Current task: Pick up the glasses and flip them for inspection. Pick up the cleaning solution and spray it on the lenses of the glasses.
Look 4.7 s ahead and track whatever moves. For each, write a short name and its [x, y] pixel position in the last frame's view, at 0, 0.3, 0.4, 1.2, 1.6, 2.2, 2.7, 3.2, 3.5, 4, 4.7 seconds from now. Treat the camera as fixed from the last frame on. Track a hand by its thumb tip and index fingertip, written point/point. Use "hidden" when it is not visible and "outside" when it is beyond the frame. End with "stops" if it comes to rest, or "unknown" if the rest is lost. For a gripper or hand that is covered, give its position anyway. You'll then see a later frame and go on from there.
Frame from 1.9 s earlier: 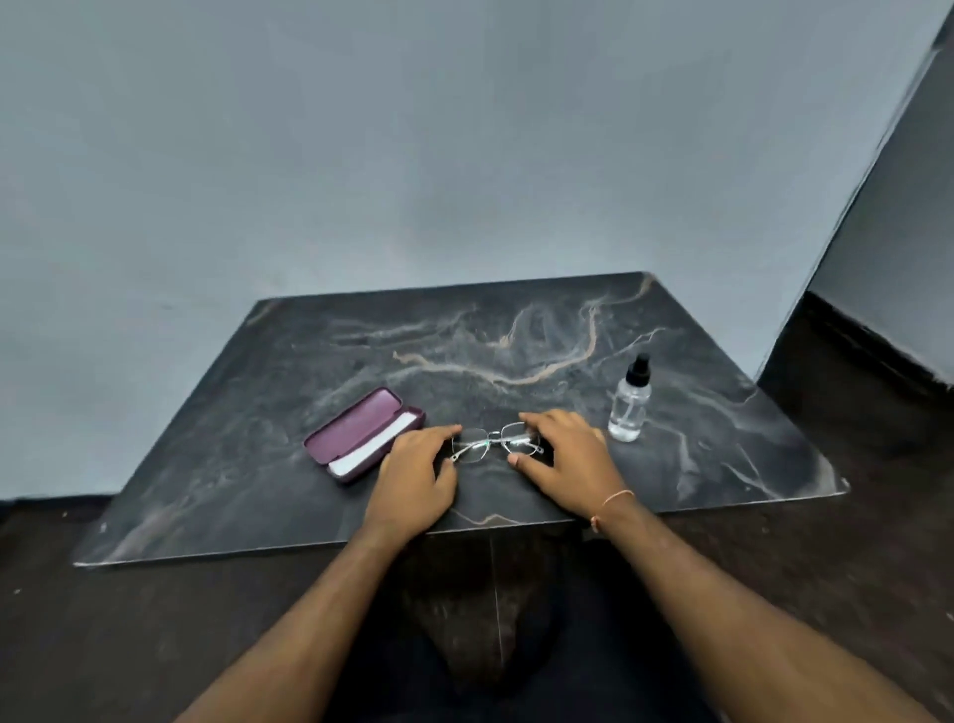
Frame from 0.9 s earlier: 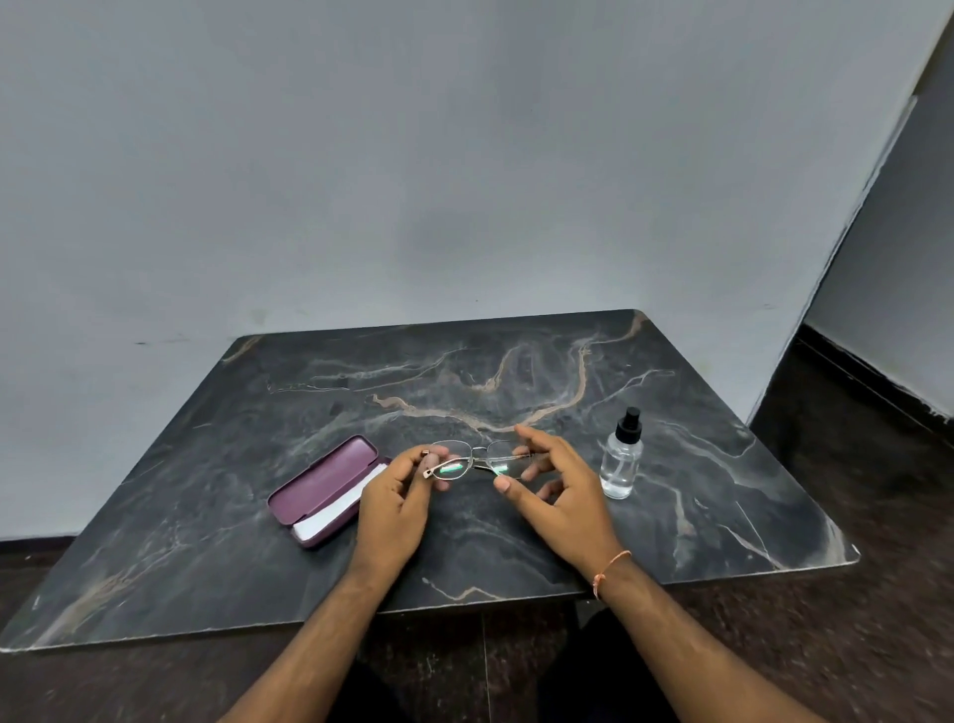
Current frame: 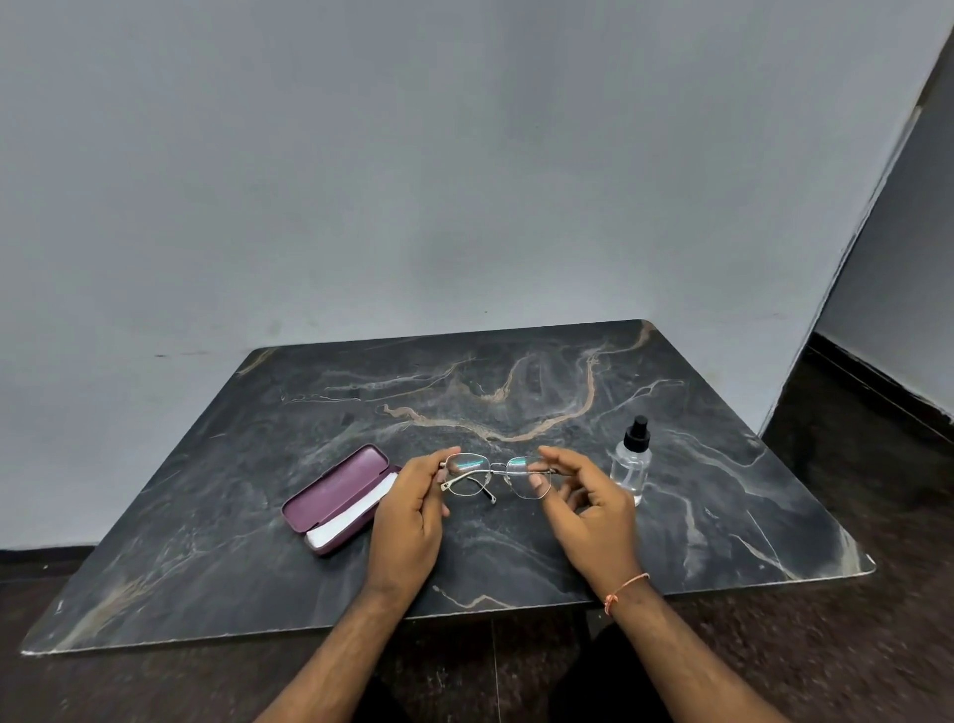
metal-framed glasses: [498, 476] [500, 479] [499, 477] [513, 484] [512, 486] [494, 467] [491, 460] [484, 461] [483, 461] [482, 463] [489, 457]
clear spray bottle with black cap: [630, 461] [630, 461] [630, 461] [630, 461] [630, 461] [632, 463] [575, 507] [548, 484] [532, 487] [538, 488] [473, 513]
left hand: [436, 475]/[455, 445] [437, 474]/[458, 450] [436, 472]/[457, 453] [454, 487]/[471, 493] [456, 485]/[463, 498] [437, 473]/[448, 491] [434, 464]/[449, 481] [425, 463]/[439, 480] stops
right hand: [537, 472]/[545, 445] [539, 477]/[550, 444] [539, 476]/[549, 441] [561, 476]/[555, 457] [557, 477]/[553, 448] [600, 463]/[657, 417] [564, 491]/[590, 421] [534, 494]/[537, 417] [517, 497]/[512, 424] [520, 494]/[520, 432] [464, 523]/[454, 461]

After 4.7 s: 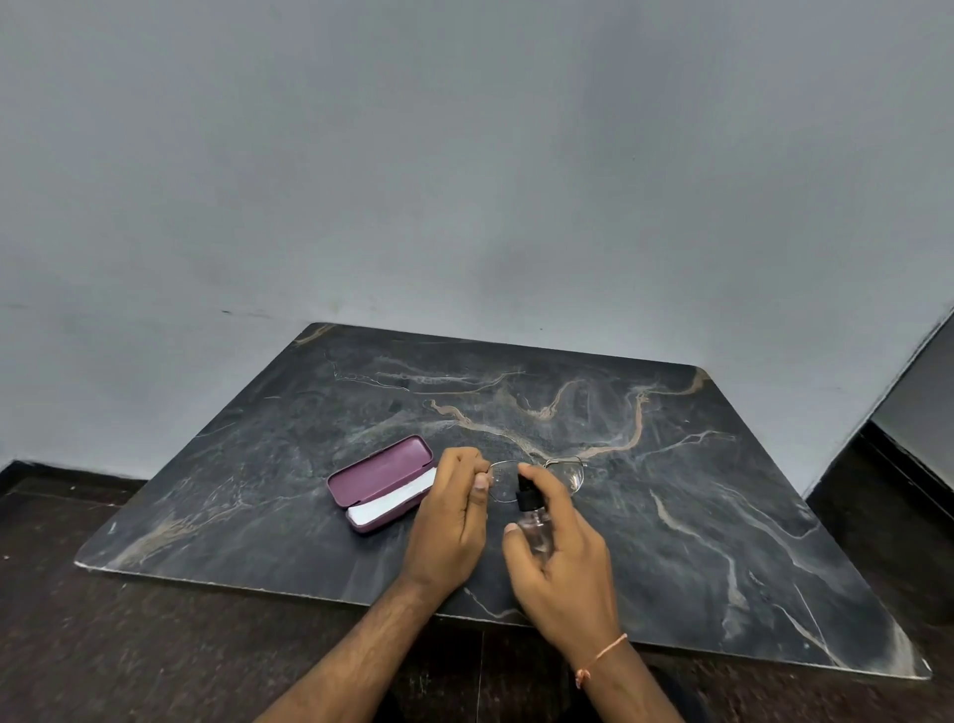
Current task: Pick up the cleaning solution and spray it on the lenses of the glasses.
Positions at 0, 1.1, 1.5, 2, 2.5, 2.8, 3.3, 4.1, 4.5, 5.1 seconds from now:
metal-framed glasses: [540, 471] [533, 461] [570, 488] [556, 528] [539, 525] [522, 507] [513, 484] [529, 478] [524, 476] [515, 479]
clear spray bottle with black cap: [535, 523] [699, 522] [699, 522] [699, 522] [699, 522] [699, 522] [699, 522] [688, 515] [619, 541] [536, 502]
left hand: [482, 466]/[492, 487] [474, 458]/[495, 467] [502, 461]/[529, 462] [483, 471]/[517, 448] [565, 605]/[547, 506] [500, 538]/[500, 518] [475, 473]/[478, 471] [492, 458]/[491, 458] [484, 462]/[485, 461] [483, 466]/[486, 465]
right hand: [513, 531]/[515, 468] [639, 547]/[662, 522] [541, 465]/[508, 471] [530, 409]/[513, 414] [551, 417]/[546, 424] [578, 413]/[574, 418] [596, 456]/[591, 462] [650, 518]/[709, 468] [605, 529]/[653, 467] [523, 502]/[522, 456]

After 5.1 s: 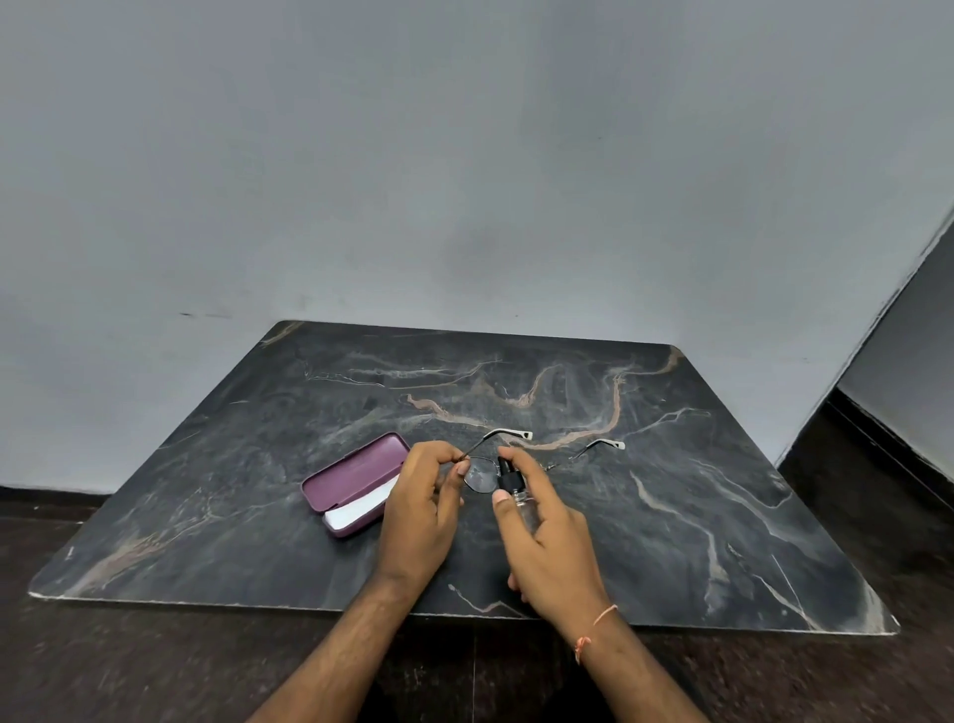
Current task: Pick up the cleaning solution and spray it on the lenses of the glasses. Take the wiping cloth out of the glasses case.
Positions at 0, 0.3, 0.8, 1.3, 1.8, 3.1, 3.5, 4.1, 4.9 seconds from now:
metal-framed glasses: [493, 473] [490, 472] [504, 470] [495, 466] [496, 467] [524, 465] [520, 473] [528, 475] [533, 471]
clear spray bottle with black cap: [514, 496] [512, 497] [571, 489] [615, 505] [677, 470] stops
left hand: [461, 462]/[464, 460] [461, 461]/[464, 460] [459, 460]/[461, 461] [449, 457]/[452, 460] [456, 456]/[462, 458] [470, 478]/[478, 469] [469, 482]/[479, 476] [405, 482]/[423, 456] [391, 517]/[356, 461]
right hand: [502, 496]/[499, 449] [495, 490]/[492, 447] [553, 482]/[550, 445] [605, 500]/[607, 453] [661, 450]/[680, 432] [595, 499]/[589, 515] [586, 510]/[584, 527] [589, 504]/[596, 508] [405, 488]/[411, 487]

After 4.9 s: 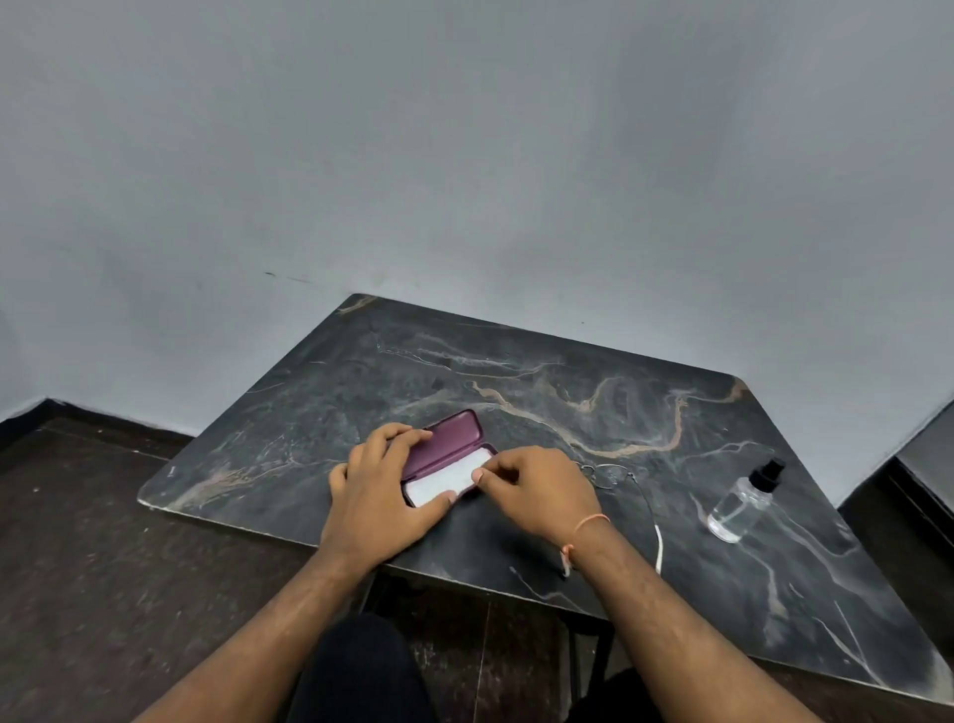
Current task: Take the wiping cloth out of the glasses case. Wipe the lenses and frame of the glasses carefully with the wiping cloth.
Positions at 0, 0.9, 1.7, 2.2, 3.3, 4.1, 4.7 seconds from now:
metal-framed glasses: [604, 476] [604, 476] [604, 476] [604, 476] [604, 476] [570, 473] [573, 477]
white wiping cloth: [446, 479] [432, 492] [538, 488] [582, 539] [605, 510] [579, 482] [553, 491]
left hand: [457, 493]/[428, 435] [451, 506]/[422, 437] [436, 481]/[431, 454] [611, 509]/[613, 483] [523, 478]/[536, 454] [537, 485]/[543, 480] [548, 503]/[547, 498]
right hand: [475, 468]/[477, 469] [451, 490]/[461, 483] [571, 478]/[582, 484] [618, 515]/[617, 513] [630, 500]/[638, 499] [591, 480]/[593, 483] [570, 495]/[561, 484]

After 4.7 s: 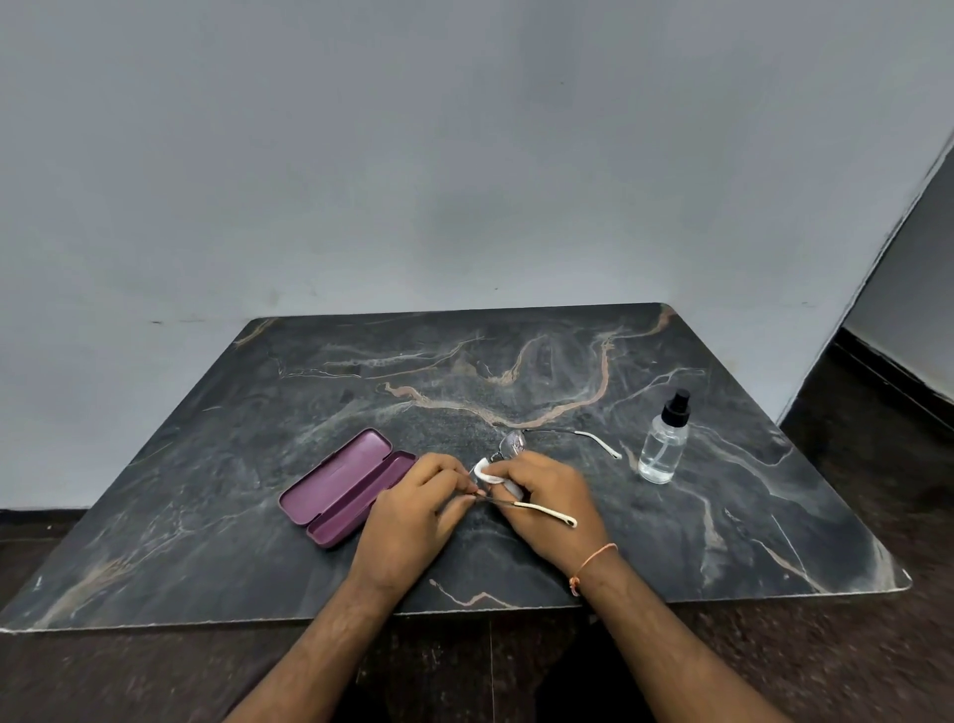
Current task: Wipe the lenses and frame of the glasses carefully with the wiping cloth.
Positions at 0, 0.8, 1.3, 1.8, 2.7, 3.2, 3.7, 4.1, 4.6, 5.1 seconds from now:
right hand: [494, 482]/[482, 472] [493, 497]/[469, 480] [492, 490]/[472, 470] [493, 483]/[481, 472] [494, 483]/[486, 477] [491, 482]/[482, 474] [493, 495]/[480, 486] [494, 498]/[479, 486] [499, 496]/[498, 499] [494, 482]/[482, 471]

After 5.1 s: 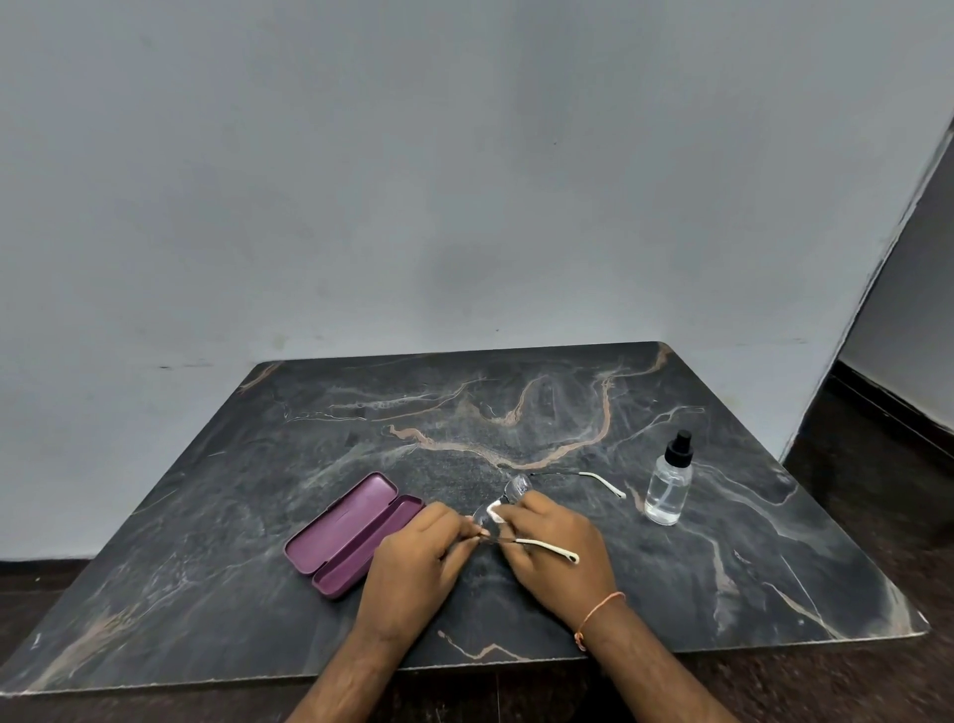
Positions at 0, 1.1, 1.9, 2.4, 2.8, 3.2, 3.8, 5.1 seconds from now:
white wiping cloth: [495, 513] [487, 515] [550, 510] [535, 494] [533, 498] [527, 497] [537, 505] [531, 508]
right hand: [501, 526]/[489, 515] [494, 525]/[476, 510] [544, 508]/[534, 499] [536, 501]/[528, 493] [538, 510]/[526, 500] [532, 508]/[520, 493] [539, 507]/[530, 504] [536, 511]/[524, 504]

